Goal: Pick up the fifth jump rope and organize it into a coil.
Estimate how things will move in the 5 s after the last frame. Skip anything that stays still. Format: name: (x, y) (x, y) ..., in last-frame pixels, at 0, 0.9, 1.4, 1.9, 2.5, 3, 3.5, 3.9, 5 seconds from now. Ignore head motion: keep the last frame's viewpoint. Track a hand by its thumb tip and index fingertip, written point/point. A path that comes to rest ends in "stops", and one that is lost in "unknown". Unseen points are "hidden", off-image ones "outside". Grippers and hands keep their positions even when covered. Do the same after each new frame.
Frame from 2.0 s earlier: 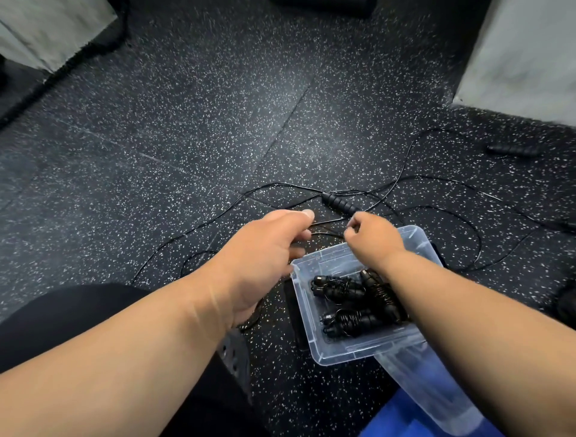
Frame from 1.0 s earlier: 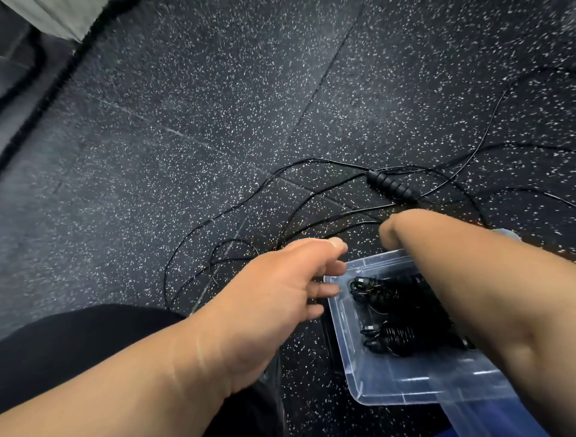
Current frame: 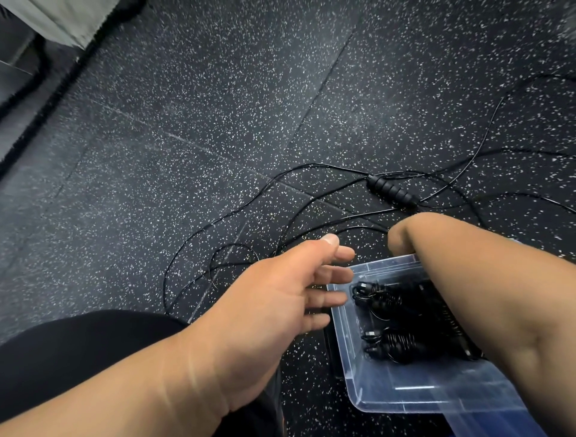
black jump rope with foam handles: (364, 228) (365, 207) (240, 399) hidden hidden hidden hidden hidden hidden
left hand: (330, 244)/(360, 255) (363, 259)/(370, 251) (294, 281)/(319, 259) outside outside unknown
right hand: (410, 261)/(412, 262) (381, 206)/(370, 212) (291, 276)/(275, 262) unknown

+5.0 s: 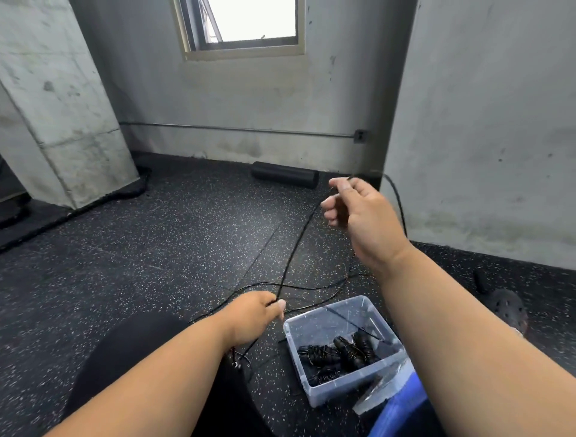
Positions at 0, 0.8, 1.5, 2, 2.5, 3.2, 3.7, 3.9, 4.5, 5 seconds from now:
black jump rope with foam handles: (284, 278) (284, 286) (272, 294) (261, 278) (253, 297) (249, 305) (261, 285) (255, 298) (269, 305) (259, 307)
left hand: (285, 302)/(279, 319) (292, 309)/(297, 301) (281, 247)/(282, 258) (277, 276)/(272, 308) (270, 214)/(281, 248) (255, 232)/(268, 261) (272, 287)/(268, 310) (261, 251)/(264, 277) (286, 269)/(294, 292) (235, 227)/(245, 252)
right hand: (338, 182)/(329, 188) (317, 209)/(305, 229) (288, 268)/(285, 290) (328, 176)/(309, 181) (262, 312)/(253, 318) (248, 317)/(252, 314) (328, 187)/(321, 192) (294, 267)/(282, 261) (281, 227)/(269, 246) (269, 346)/(269, 317)

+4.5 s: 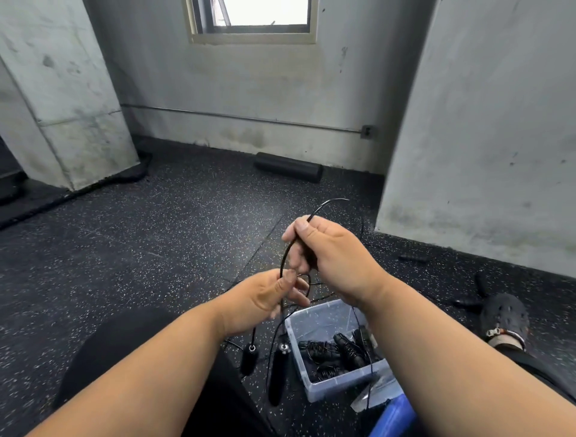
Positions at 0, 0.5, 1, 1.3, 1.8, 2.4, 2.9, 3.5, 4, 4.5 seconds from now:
black jump rope with foam handles: (282, 302) (271, 304) (271, 326) (292, 315) (311, 310) (314, 322) (308, 308) (298, 302) (296, 303) (276, 256)
left hand: (301, 266)/(305, 289) (248, 218)/(258, 246) (246, 225)/(253, 234) (215, 244)/(230, 246) (284, 311)/(295, 292) (283, 283)/(281, 288) (278, 293)/(280, 277) (293, 326)/(284, 303) (288, 313)/(293, 285) (282, 291)/(275, 275)
right hand: (298, 222)/(285, 240) (277, 344)/(277, 313) (251, 354)/(265, 299) (280, 333)/(291, 310) (287, 313)/(303, 298) (287, 311)/(291, 302) (291, 324)/(297, 305) (313, 325)/(314, 296) (307, 315)/(307, 296) (297, 289)/(316, 234)

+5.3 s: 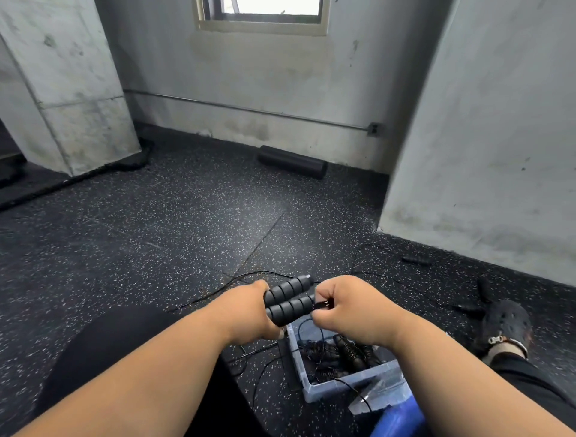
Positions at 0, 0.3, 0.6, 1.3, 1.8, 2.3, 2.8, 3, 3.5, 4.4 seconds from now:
black jump rope with foam handles: (285, 302) (325, 348) (304, 282) (300, 327) (323, 340) (287, 279) (317, 336) (323, 334) (296, 294) (327, 326)
left hand: (282, 335)/(268, 302) (304, 369)/(302, 340) (316, 324)/(299, 281) (292, 372)/(285, 340) (307, 372)/(305, 339) (285, 312)/(282, 260) (308, 349)/(304, 327) (315, 353)/(315, 320) (291, 317)/(296, 271) (329, 360)/(327, 311)
right hand: (317, 314)/(332, 314) (297, 314)/(308, 300) (316, 297)/(319, 313) (322, 252)/(347, 264) (299, 267)/(327, 272) (296, 313)/(314, 323) (293, 304)/(306, 299) (309, 296)/(323, 295) (307, 313)/(307, 329) (317, 289)/(325, 298)

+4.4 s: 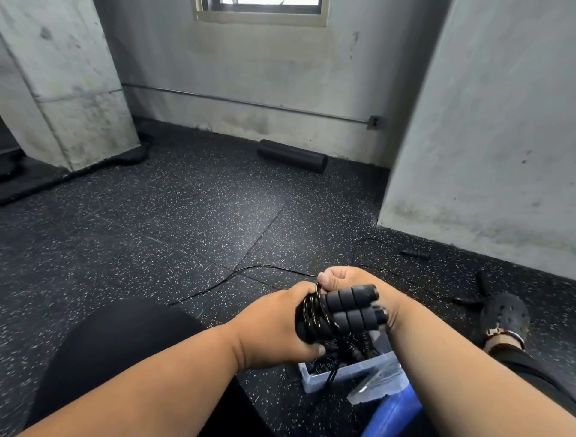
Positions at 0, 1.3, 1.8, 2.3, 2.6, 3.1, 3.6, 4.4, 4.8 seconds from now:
black jump rope with foam handles: (324, 315) (301, 308) (323, 320) (316, 310) (299, 297) (290, 318) (288, 305) (317, 303) (284, 282)
left hand: (325, 348)/(324, 301) (299, 341)/(295, 308) (317, 347)/(320, 306) (317, 345)/(319, 272) (303, 326)/(301, 279) (277, 341)/(293, 302) (280, 332)/(290, 293) (322, 338)/(325, 262) (294, 318)/(288, 267)
right hand: (314, 279)/(322, 288) (319, 318)/(337, 307) (314, 272)/(337, 276) (318, 293)/(316, 313) (309, 316)/(309, 327) (306, 336)/(314, 334) (305, 330)/(320, 323) (314, 286)/(315, 306) (305, 305)/(314, 310)

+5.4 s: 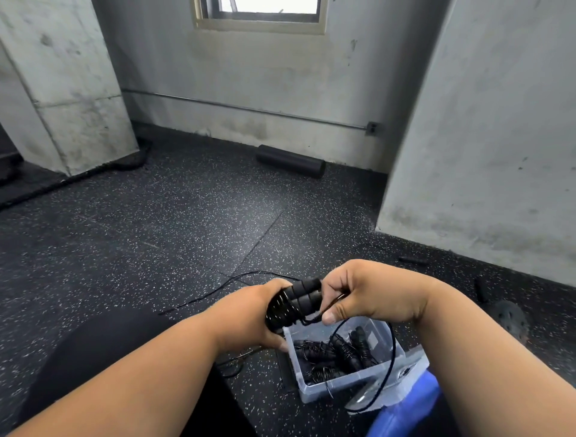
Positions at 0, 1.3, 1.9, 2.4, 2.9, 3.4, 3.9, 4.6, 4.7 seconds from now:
black jump rope with foam handles: (288, 306) (312, 305) (286, 310) (323, 351) (324, 335) (308, 299) (289, 285) (290, 274) (292, 277)
left hand: (286, 349)/(297, 290) (322, 344)/(319, 277) (290, 353)/(290, 281) (312, 383)/(319, 317) (327, 387)/(323, 291) (323, 344)/(316, 286) (309, 306)/(289, 298) (311, 291)/(299, 292) (314, 290)/(307, 296)
right hand: (322, 318)/(326, 313) (313, 304)/(316, 322) (297, 345)/(306, 348) (296, 336)/(311, 319) (305, 305)/(309, 306) (291, 316)/(291, 323) (295, 318)/(304, 330) (322, 283)/(327, 289) (317, 283)/(326, 292)

